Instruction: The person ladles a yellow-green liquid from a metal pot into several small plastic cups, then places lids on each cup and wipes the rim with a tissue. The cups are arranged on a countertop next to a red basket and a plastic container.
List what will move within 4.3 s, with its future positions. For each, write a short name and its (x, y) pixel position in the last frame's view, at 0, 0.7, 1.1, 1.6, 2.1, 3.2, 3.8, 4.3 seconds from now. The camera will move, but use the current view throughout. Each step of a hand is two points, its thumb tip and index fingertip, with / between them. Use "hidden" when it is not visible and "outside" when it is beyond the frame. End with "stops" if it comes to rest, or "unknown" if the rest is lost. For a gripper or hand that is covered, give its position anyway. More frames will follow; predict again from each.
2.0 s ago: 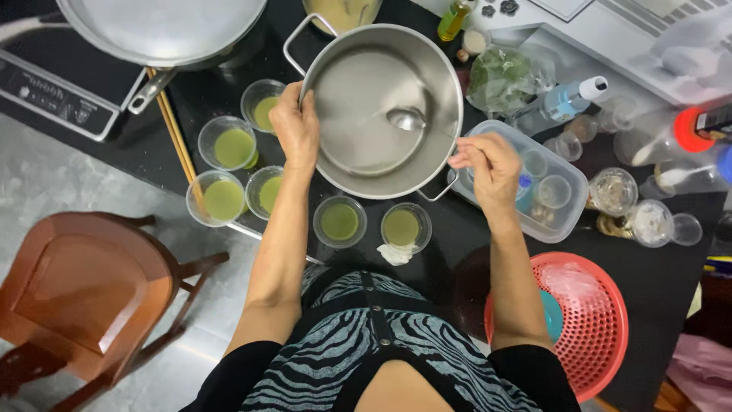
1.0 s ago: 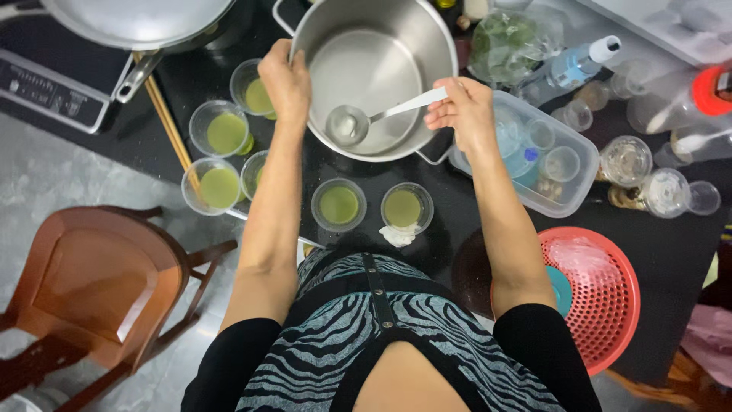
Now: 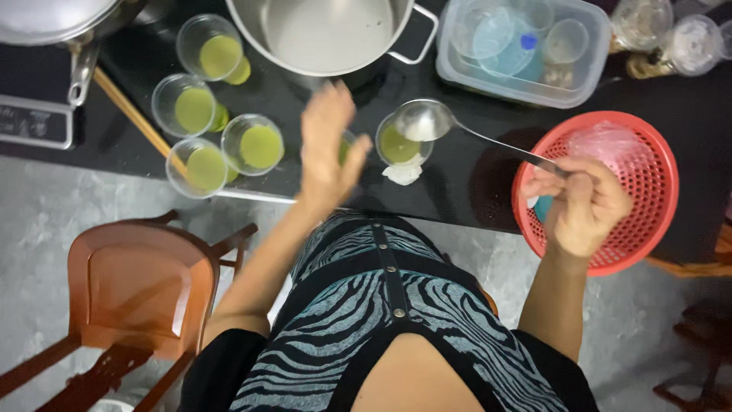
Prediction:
steel ladle: (475, 134) (457, 75) (394, 43) (388, 41) (393, 47) stops
plastic cup of green liquid: (403, 142) (403, 142) (403, 142) (403, 142) (403, 142) (410, 125) (399, 127) (399, 127)
plastic cup of green liquid: (341, 149) (341, 149) (341, 149) (341, 149) (377, 162) (353, 135) (342, 136) (342, 136)
left hand: (360, 141)/(344, 106) (340, 211)/(326, 193) (329, 214)/(310, 198) (341, 205)/(322, 186) (367, 185)/(329, 144) (371, 167)/(325, 133) (395, 219)/(398, 204) (420, 226)/(432, 207)
right hand: (579, 173)/(562, 166) (566, 109)/(548, 100) (431, 24)/(429, 22) (411, 52)/(412, 47) (435, 87)/(443, 67) (440, 130)/(438, 120) (597, 211)/(597, 203) (585, 228)/(588, 227)

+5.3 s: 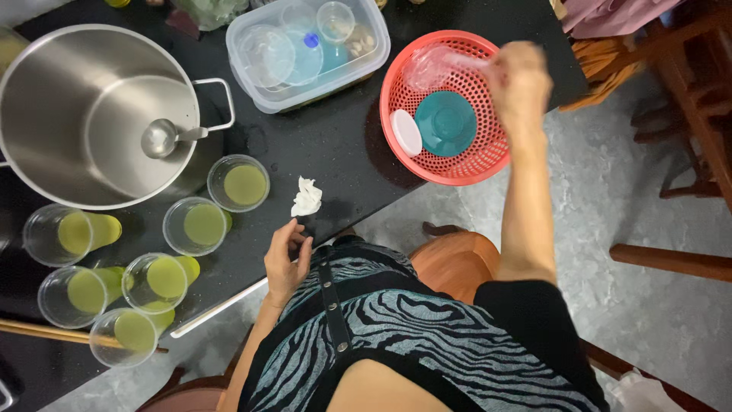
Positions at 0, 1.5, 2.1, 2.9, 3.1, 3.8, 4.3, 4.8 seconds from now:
plastic cup of green liquid: (240, 183) (240, 183) (240, 183) (240, 183) (240, 183) (252, 182) (265, 185) (265, 185)
crumpled white tissue: (305, 198) (311, 183) (300, 178) (302, 191) (296, 206) stops
clear plastic cup lid: (463, 62) (329, 146) (325, 186) (324, 126) (315, 109) (254, 174) (264, 182) (268, 182)
left hand: (310, 238)/(294, 219) (307, 196)/(309, 179) (303, 190)/(275, 168) (307, 203)/(299, 187) (279, 206)/(270, 192) (269, 210)/(265, 197) (273, 214)/(265, 210) (268, 208)/(265, 209)
right hand: (492, 73)/(498, 67) (348, 163)/(347, 147) (346, 202)/(325, 193) (358, 136)/(351, 122) (341, 129)/(335, 117) (285, 166)/(278, 161) (298, 172)/(283, 172) (291, 175)/(281, 155)

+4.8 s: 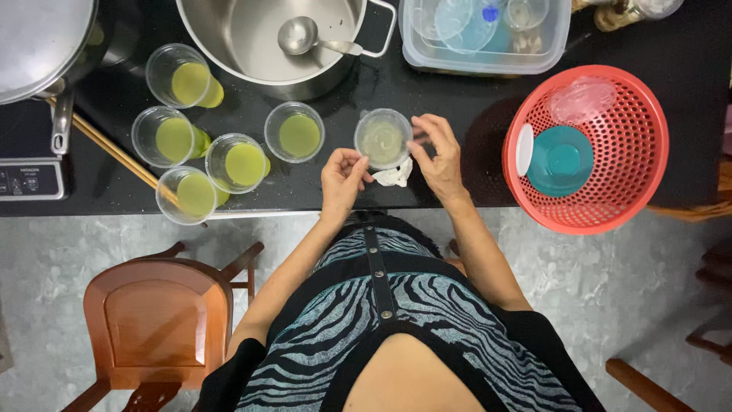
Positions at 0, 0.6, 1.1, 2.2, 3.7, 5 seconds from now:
plastic cup of green liquid: (383, 140) (383, 140) (382, 140) (383, 134) (386, 136) (387, 158)
clear plastic cup lid: (383, 137) (383, 138) (382, 138) (386, 133) (385, 135) (388, 157)
left hand: (365, 159)/(361, 158) (368, 158)/(362, 155) (368, 159)/(369, 162) (369, 155)/(365, 155) (362, 138)/(360, 137) (347, 120)/(370, 116)
right hand: (410, 144)/(414, 121) (409, 136)/(405, 128) (408, 135)/(406, 137) (408, 135)/(404, 139) (404, 107)/(401, 107) (402, 117)/(394, 112)

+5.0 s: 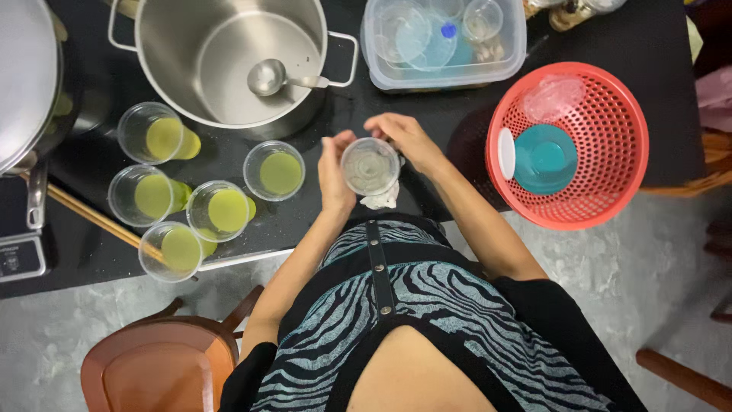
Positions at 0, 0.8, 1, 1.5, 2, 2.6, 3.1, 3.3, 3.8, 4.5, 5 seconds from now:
plastic cup of green liquid: (369, 168) (381, 174) (382, 171) (381, 174) (381, 170) (425, 140) (454, 132) (450, 117) stops
clear plastic cup lid: (369, 166) (382, 172) (382, 169) (382, 172) (383, 168) (426, 138) (456, 129) (451, 115) stops
clear plastic cup lid: (403, 34) (403, 34) (403, 34) (403, 34) (403, 34) (403, 34) (403, 34) (403, 34) (403, 34) (460, 40) (342, 157)
left hand: (328, 140)/(349, 135) (389, 210)/(360, 140) (393, 211)/(358, 144) (391, 198)/(356, 148) (393, 200)/(353, 144) (395, 211)/(354, 140) (395, 207)/(357, 142) (394, 206)/(356, 142) (397, 206)/(380, 148) (334, 209)/(316, 194) (313, 192)/(257, 141)
right hand: (379, 130)/(372, 127) (402, 180)/(406, 146) (408, 171)/(405, 171) (411, 160)/(405, 165) (404, 187)/(400, 147) (409, 168)/(439, 123) (434, 160)/(475, 117) (439, 178)/(472, 143) (435, 69)/(443, 29) (480, 26)/(486, 32) (362, 141)/(355, 135)

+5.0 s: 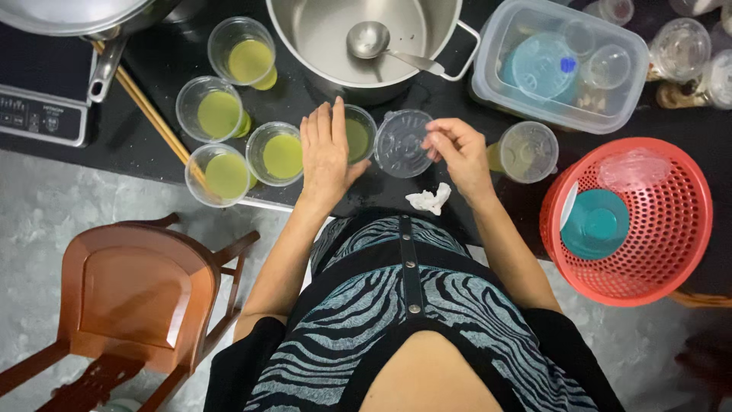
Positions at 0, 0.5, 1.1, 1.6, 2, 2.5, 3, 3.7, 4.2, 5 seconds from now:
plastic cup of green liquid: (353, 135) (366, 160) (381, 158) (393, 153) stops
clear plastic cup lid: (405, 143) (462, 155) (454, 163) (400, 149) (396, 150) stops
left hand: (365, 167)/(337, 97) (374, 186)/(351, 123) (390, 183)/(374, 118) (385, 189)/(354, 149) (380, 171)/(364, 151) (379, 171)/(361, 149) (372, 163)/(372, 162) (372, 158)/(371, 161) (367, 135)/(367, 137) (381, 119)/(384, 127)
right hand: (435, 135)/(430, 126) (511, 152)/(516, 146) (477, 158)/(482, 150) (428, 143)/(424, 137) (417, 139)/(418, 129) (422, 143)/(417, 138) (420, 144)/(417, 146) (419, 142)/(419, 146) (418, 138)/(418, 141) (414, 137)/(414, 140)

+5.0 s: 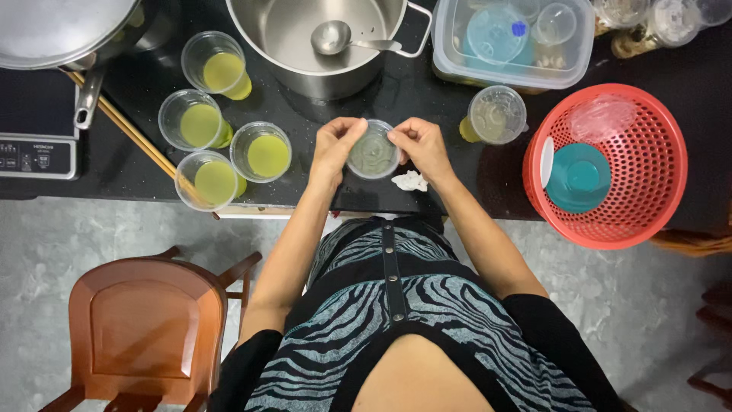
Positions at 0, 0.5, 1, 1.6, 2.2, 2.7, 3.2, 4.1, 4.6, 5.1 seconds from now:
plastic cup of green liquid: (372, 150) (371, 150) (373, 149) (373, 150) (371, 147) (375, 135) (422, 100) (428, 93) stops
clear plastic cup lid: (372, 149) (371, 149) (373, 148) (374, 148) (372, 145) (376, 133) (423, 98) (428, 90) stops
clear plastic cup lid: (498, 35) (498, 35) (498, 35) (498, 35) (498, 35) (498, 35) (498, 35) (496, 32) (495, 47) (362, 126)
left hand: (358, 124)/(361, 131) (360, 120)/(362, 128) (359, 119)/(362, 128) (354, 121)/(359, 129) (344, 125)/(349, 130) (344, 123)/(351, 122) (356, 126)/(366, 118) (348, 147)/(355, 144) (342, 174)/(346, 171) (320, 181)/(303, 168)
right hand: (391, 136)/(392, 139) (385, 128)/(384, 128) (375, 119)/(376, 127) (394, 126)/(395, 138) (399, 140)/(396, 142) (394, 151)/(400, 139) (431, 124)/(440, 115) (485, 60)/(490, 49) (534, 54)/(551, 57) (394, 130)/(395, 109)

